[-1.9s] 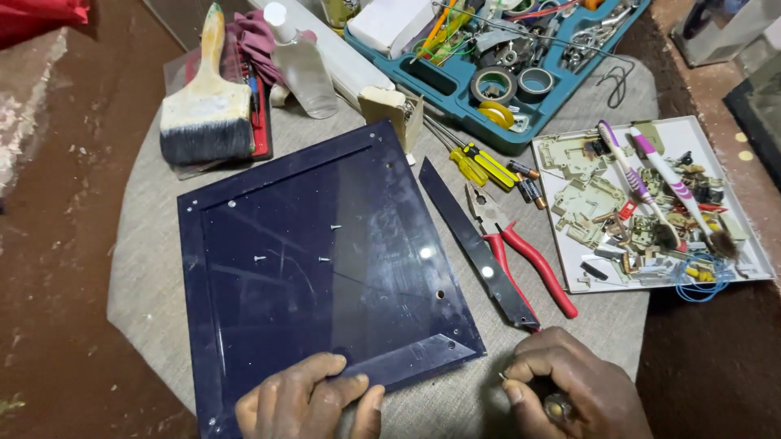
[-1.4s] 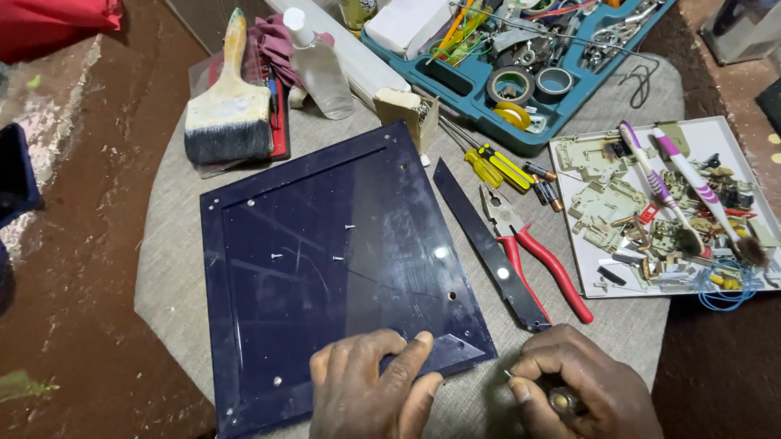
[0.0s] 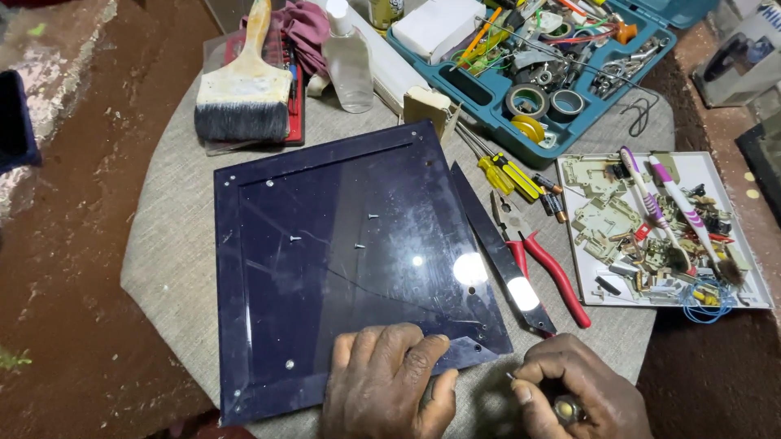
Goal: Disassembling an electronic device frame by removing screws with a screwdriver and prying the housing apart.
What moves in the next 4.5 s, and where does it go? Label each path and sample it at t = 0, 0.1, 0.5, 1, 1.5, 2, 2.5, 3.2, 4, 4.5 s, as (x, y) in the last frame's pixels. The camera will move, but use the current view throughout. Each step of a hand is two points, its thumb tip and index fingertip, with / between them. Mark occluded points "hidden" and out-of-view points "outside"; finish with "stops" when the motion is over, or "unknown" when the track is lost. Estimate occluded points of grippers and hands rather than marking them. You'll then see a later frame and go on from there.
clear-handled screwdriver: (566, 410) (567, 406) (563, 404) (564, 407) (557, 406) hidden hidden (543, 350) (553, 340) (690, 329)
small silver screw: (510, 376) (511, 371) (505, 372) (505, 374) (499, 374) hidden hidden (473, 336) stops
left hand: (453, 370)/(441, 342) (453, 371)/(441, 341) (456, 364)/(444, 335) (456, 361)/(446, 333) (454, 361)/(445, 331) (453, 362)/(447, 332) (461, 363)/(454, 349) (464, 362)/(451, 325) (462, 362)/(451, 328) (459, 359)/(445, 328)
right hand: (517, 379)/(518, 389) (519, 377)/(521, 383) (514, 378)/(516, 384) (515, 381)/(517, 388) (509, 379)/(511, 386) (581, 319)/(589, 324) unknown

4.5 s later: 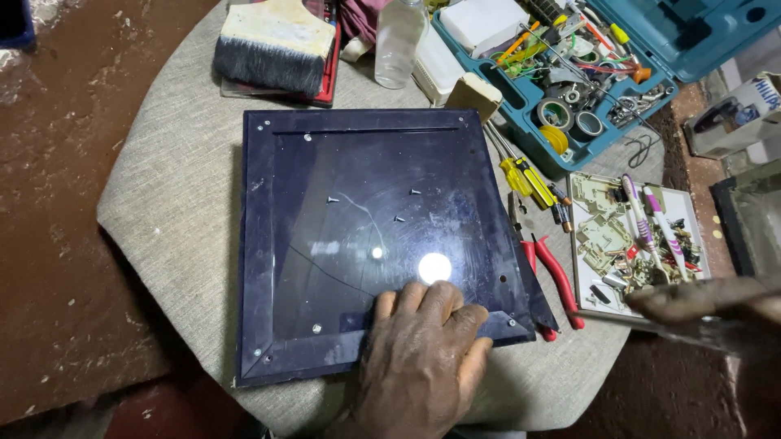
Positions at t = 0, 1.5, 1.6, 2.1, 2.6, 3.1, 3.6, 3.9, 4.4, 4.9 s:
clear-handled screwdriver: (708, 335) (631, 337) (630, 336) (627, 339) (646, 309) (634, 294) (627, 308) (615, 293) (633, 302) (670, 334)
right hand: (761, 387)/(740, 308) (655, 306)/(679, 301) (695, 332)/(725, 321) (653, 353)/(683, 278) (621, 306)/(604, 277) (614, 288)/(673, 234) (597, 319)/(662, 242) (594, 280)/(654, 210) (619, 285)/(673, 225) (665, 286)/(650, 279)

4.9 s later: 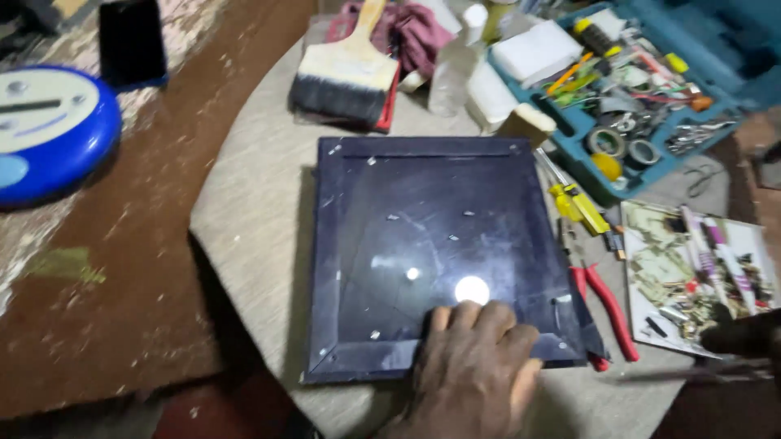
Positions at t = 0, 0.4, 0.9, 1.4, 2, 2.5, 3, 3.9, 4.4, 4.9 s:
clear-handled screwdriver: (738, 376) hidden hidden hidden (614, 301) (628, 323) (689, 364) (606, 296) (606, 301) (598, 302)
dark plastic frame strip: (583, 311) (592, 262) (594, 262) (595, 262) (599, 225) (585, 231) (681, 244) (577, 238) (572, 238) (569, 236)
left hand: (536, 365)/(533, 339) (534, 364)/(528, 330) (547, 383)/(544, 345) (542, 370)/(540, 346) (546, 364)/(522, 341) (539, 360)/(524, 327) (588, 308)/(604, 278) (537, 359)/(540, 330) (564, 351)/(558, 326) (558, 355)/(563, 329)
right hand: (733, 324)/(715, 315) (562, 326)/(582, 309) (577, 313)/(589, 295) (613, 331)/(612, 321) (574, 298)/(570, 294) (590, 315)/(571, 300) (652, 358)/(604, 304) (567, 285)/(554, 259) (566, 291)/(555, 262) (566, 293)/(556, 264)

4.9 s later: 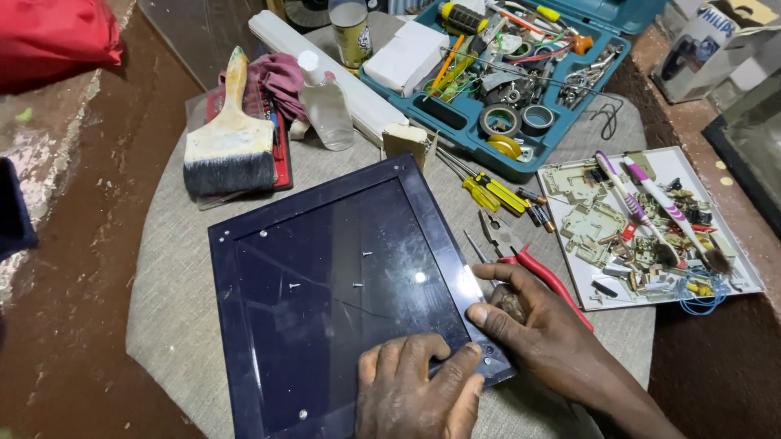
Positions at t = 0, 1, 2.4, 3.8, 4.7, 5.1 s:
clear-handled screwdriver: (510, 305) (567, 278) (298, 434) outside outside outside
dark plastic frame strip: (448, 256) outside stops
small silver screw: (358, 284) (358, 284) hidden hidden outside outside
left hand: (478, 379)/(474, 350) (475, 359)/(467, 358) outside outside outside outside
right hand: (473, 309)/(466, 274) (531, 286)/(525, 269) outside outside outside/(202, 423) outside/(220, 417)

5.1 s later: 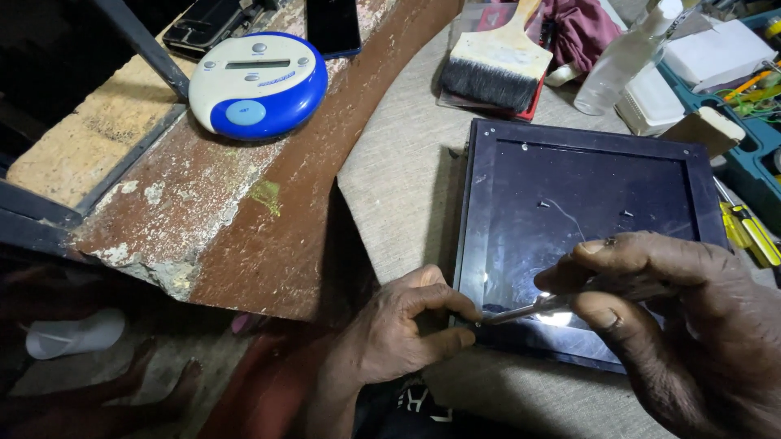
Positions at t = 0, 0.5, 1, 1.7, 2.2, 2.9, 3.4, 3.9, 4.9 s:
clear-handled screwdriver: (564, 301) (560, 307) (549, 312) (549, 311) (548, 299) (548, 299) (557, 281) (552, 299) (562, 287)
left hand: (470, 337)/(476, 321) (472, 337)/(477, 321) (472, 335)/(475, 319) (470, 339)/(467, 305) (471, 336)/(469, 303) (473, 339)/(470, 306) (472, 339)/(471, 306) (475, 338)/(469, 306) (440, 323)/(471, 285)
right hand: (583, 298)/(580, 258) (577, 309)/(564, 272) (507, 337)/(536, 268) (541, 339)/(514, 275) (553, 317)/(535, 251) (547, 317)/(524, 244) (517, 290)/(548, 241) (526, 341)/(504, 238) (519, 303)/(568, 253)

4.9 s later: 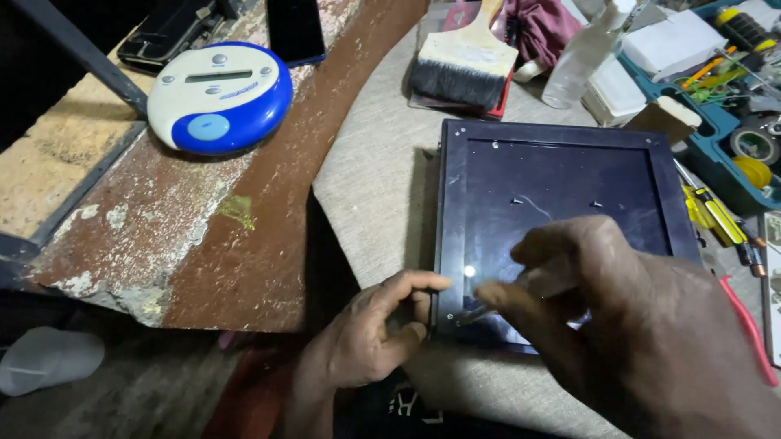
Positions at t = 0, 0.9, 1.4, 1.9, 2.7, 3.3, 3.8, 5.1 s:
clear-handled screwdriver: (531, 285) (583, 286) (663, 349) (721, 394) outside outside outside outside
left hand: (419, 328)/(447, 287) (443, 335)/(461, 306) (467, 333)/(461, 329) (470, 342)/(474, 310) (629, 385)/(637, 335) (676, 354)/(683, 334) (674, 354)/(682, 333) (668, 359)/(679, 334)
right hand: (491, 303)/(535, 251) (596, 290)/(645, 213) unknown

